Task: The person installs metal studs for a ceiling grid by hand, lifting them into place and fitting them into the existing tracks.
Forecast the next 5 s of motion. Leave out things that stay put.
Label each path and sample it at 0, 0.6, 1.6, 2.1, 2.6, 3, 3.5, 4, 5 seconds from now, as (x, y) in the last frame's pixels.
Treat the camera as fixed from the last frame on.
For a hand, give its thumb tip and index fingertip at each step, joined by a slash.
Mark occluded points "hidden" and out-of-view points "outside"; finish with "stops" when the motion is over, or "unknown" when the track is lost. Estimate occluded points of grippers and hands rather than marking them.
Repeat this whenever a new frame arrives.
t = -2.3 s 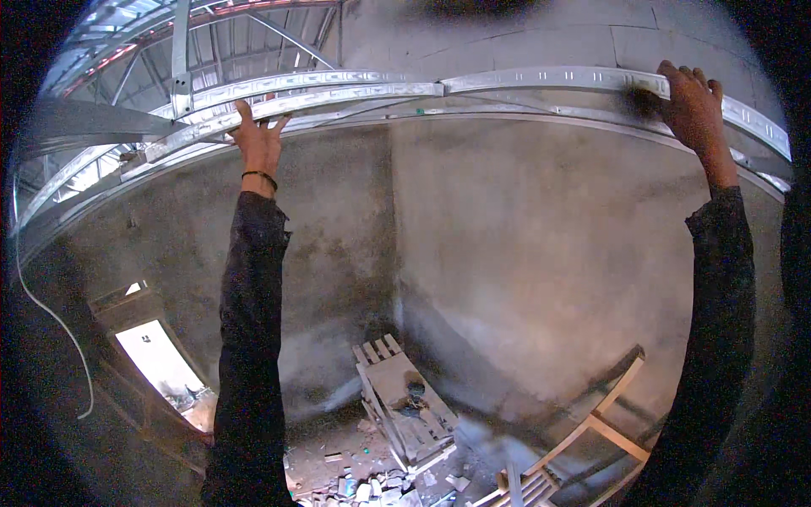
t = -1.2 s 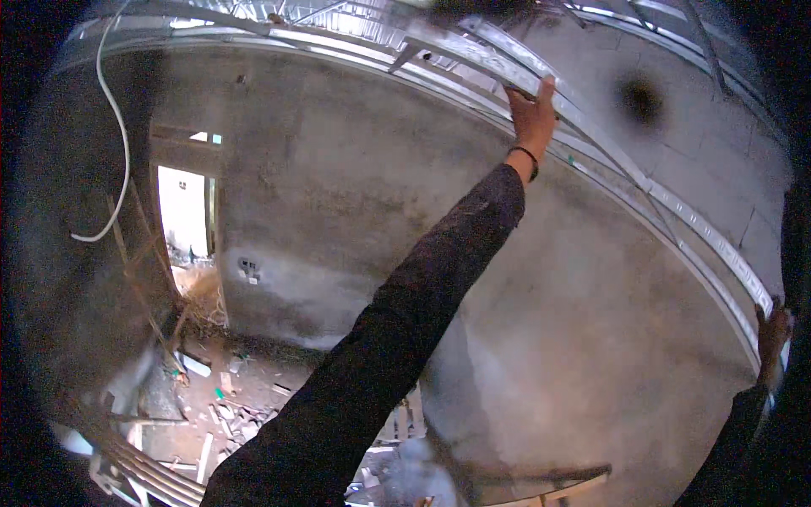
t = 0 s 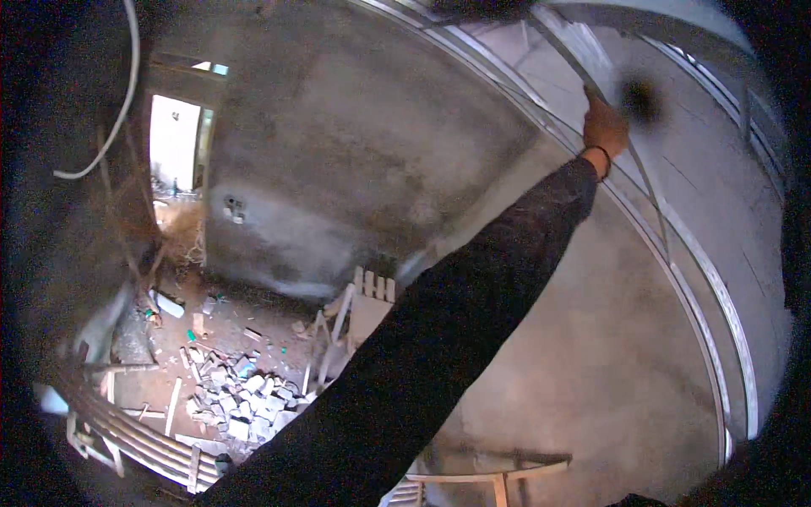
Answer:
short galvanized metal stud: (596, 86) (582, 57) (305, 296) (255, 422) (251, 413) (251, 418) (252, 419) (247, 417) (270, 394)
tin snips: hidden hidden hidden (335, 487) (341, 506) outside (299, 468) (291, 458) (276, 442)
left hand: (631, 102)/(583, 80) (621, 96)/(582, 61) (326, 288)/(314, 274) (279, 430)/(278, 429) (273, 426)/(265, 423) (271, 427)/(268, 424) (266, 435)/(264, 422) (260, 433)/(261, 419) (275, 389)/(275, 385)
right hand: (652, 433)/(663, 418) (580, 6)/outside unknown

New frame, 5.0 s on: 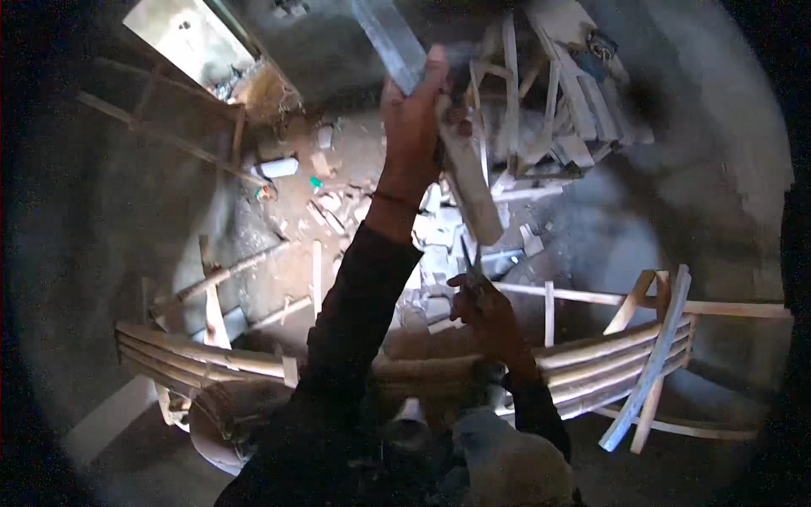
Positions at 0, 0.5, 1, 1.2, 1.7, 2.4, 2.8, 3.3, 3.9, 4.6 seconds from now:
short galvanized metal stud: (424, 91) (465, 154) (458, 162) (460, 161) (460, 164) (469, 171) (476, 174) (477, 176) (467, 175) (466, 178)
tin snips: (474, 276) (502, 304) (497, 306) (497, 304) (494, 305) (501, 304) (499, 306) (500, 307) (486, 319) (492, 314)
left hand: (434, 51)/(435, 54) (478, 100)/(472, 111) (473, 102)/(466, 113) (474, 101)/(468, 113) (471, 110)/(463, 119) (485, 117)/(475, 117) (495, 121)/(480, 117) (488, 132)/(480, 136) (486, 156)/(471, 141) (476, 125)/(458, 123)
right hand: (454, 294)/(453, 285) (481, 316)/(481, 306) (473, 318)/(473, 306) (474, 317)/(474, 307) (468, 316)/(476, 315) (479, 308)/(482, 305) (473, 306)/(479, 309) (473, 313)/(481, 312) (469, 332)/(472, 318) (471, 317)/(479, 311)

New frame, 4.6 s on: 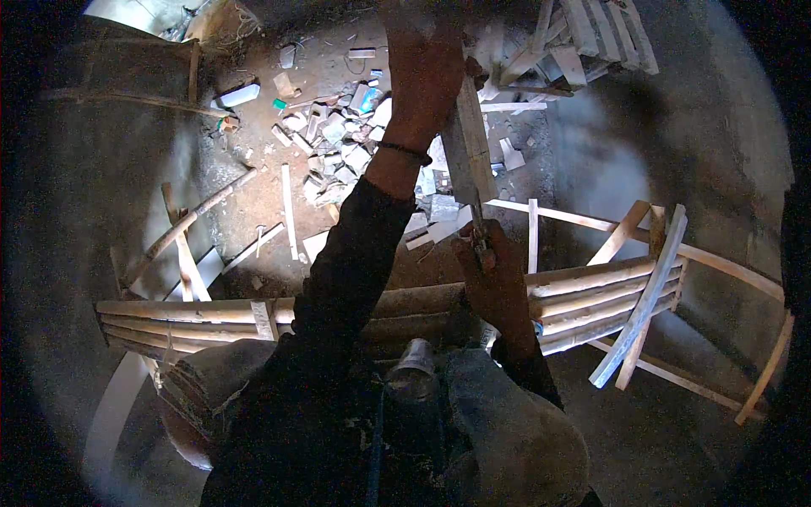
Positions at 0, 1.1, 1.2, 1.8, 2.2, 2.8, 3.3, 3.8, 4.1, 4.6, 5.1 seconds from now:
short galvanized metal stud: (449, 66) (450, 67) (448, 66) (470, 72) (469, 69) (461, 70) (442, 69) (436, 67) (440, 66) (451, 70) (439, 65)
left hand: outside/(437, 0) (473, 15)/(409, 3) (467, 34)/outside (498, 50)/outside (502, 52)/outside (480, 7)/(474, 8) (453, 4)/(429, 4) (450, 6)/(404, 4) (451, 2)/(400, 2) (464, 17)/(409, 20) (451, 19)/(433, 15)
right hand: (457, 242)/(466, 233) (456, 236)/(471, 234) (454, 238)/(468, 235) (460, 229)/(472, 231) (461, 225)/(473, 230) (446, 242)/(452, 238) (452, 238)/(462, 230) (449, 236)/(463, 229) (452, 233)/(466, 235) (458, 229)/(471, 234) (456, 225)/(472, 226)

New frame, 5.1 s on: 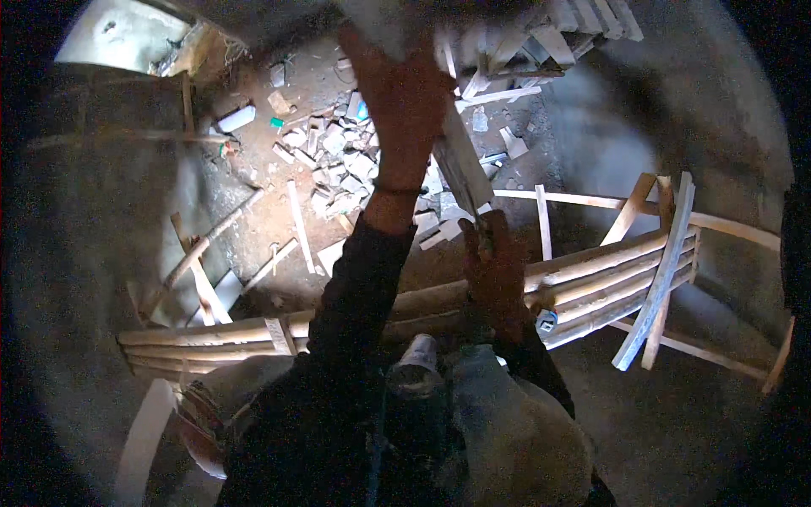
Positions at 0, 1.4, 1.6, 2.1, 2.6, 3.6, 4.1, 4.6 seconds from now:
short galvanized metal stud: (416, 74) (315, 90) (317, 91) (358, 43) (409, 52) (407, 76) (407, 75) (427, 79)
tin snips: (483, 231) (497, 207) (497, 204) (496, 211) (479, 240) (483, 234) (477, 223) (485, 228)
left hand: (418, 26)/(402, 24) (284, 43)/(323, 49) (289, 41)/(323, 48) (321, 25)/(378, 12) (388, 14)/(381, 14) (423, 12)/(372, 15) (423, 15)/(363, 6) (445, 21)/(373, 0)
right hand: (460, 226)/(476, 226) (502, 206)/(513, 189) (506, 204)/(516, 191) (476, 225)/(481, 211) (460, 261)/(461, 249) (462, 245)/(470, 241) (475, 238)/(487, 233) (476, 248)/(485, 242)

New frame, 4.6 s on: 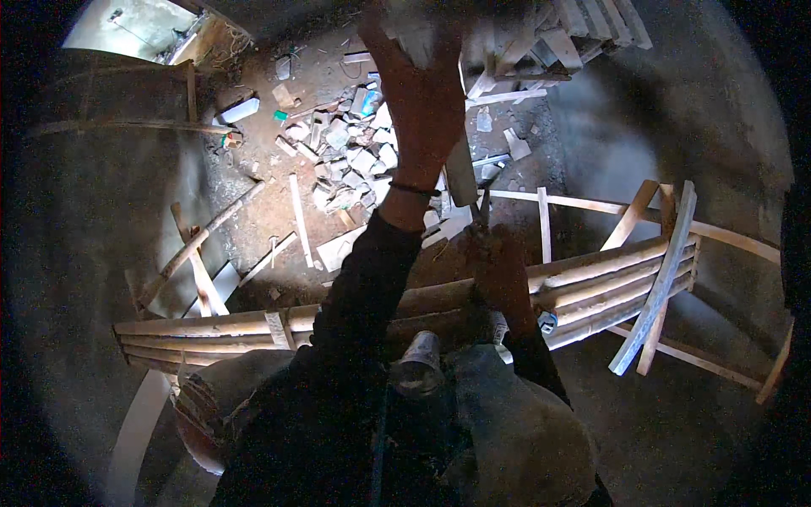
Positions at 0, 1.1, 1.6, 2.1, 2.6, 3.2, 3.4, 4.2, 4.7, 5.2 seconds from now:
short galvanized metal stud: (431, 70) (420, 72) (413, 73) (411, 74) (408, 75) (410, 72) (414, 75) (417, 77) stops
tin snips: (482, 224) (484, 234) (479, 231) (482, 235) (489, 240) (483, 230) (483, 229) (476, 235) (469, 234) (472, 245)
left hand: (452, 11)/outside (438, 12)/(385, 5) (423, 13)/(375, 12) (424, 13)/(377, 14) (412, 10)/(382, 13) (418, 9)/(374, 8) (422, 13)/(379, 15) (426, 16)/(399, 14) (429, 17)/(404, 15) (432, 20)/(410, 17)
right hand: (472, 244)/(481, 238) (471, 252)/(469, 240) (462, 251)/(467, 239) (466, 266)/(465, 246) (474, 258)/(469, 246) (472, 252)/(465, 243) (474, 250)/(466, 242) (461, 249)/(459, 247) (454, 252)/(453, 249) (450, 257)/(454, 256)

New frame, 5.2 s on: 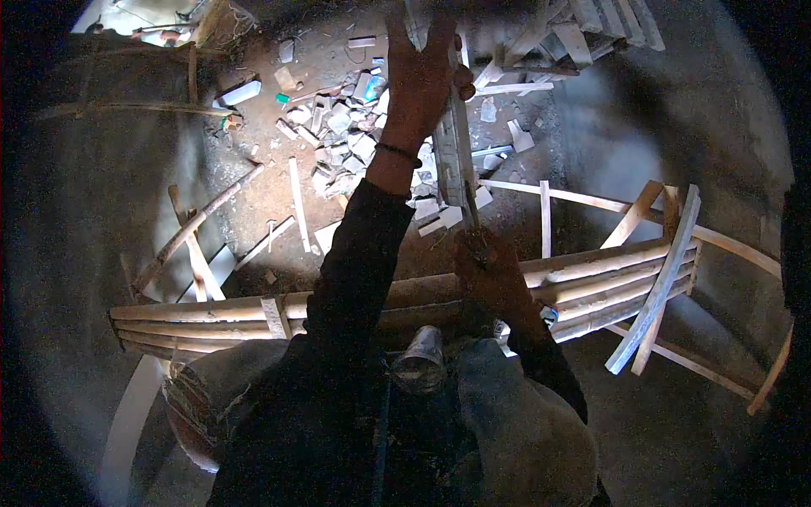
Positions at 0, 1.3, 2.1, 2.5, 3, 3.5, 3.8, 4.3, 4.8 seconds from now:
short galvanized metal stud: (435, 63) (455, 72) (463, 73) (460, 69) (459, 70) (432, 67) (420, 75) (426, 69) (438, 109)
tin snips: (476, 236) (492, 237) (493, 238) (498, 235) (490, 235) (534, 238) (518, 240) (628, 196) (626, 135)
left hand: (449, 3)/outside (480, 10)/outside (492, 18)/(441, 0) (493, 21)/outside (498, 17)/outside (412, 33)/(438, 43) (418, 46)/(418, 54) (470, 54)/(406, 65) (488, 114)/(507, 79)
right hand: (454, 248)/(457, 247) (465, 259)/(462, 252) (467, 249)/(466, 242) (470, 246)/(469, 244) (468, 253)/(469, 245) (504, 237)/(501, 232) (482, 241)/(483, 233) (578, 170)/(602, 166) (589, 127)/(603, 130)

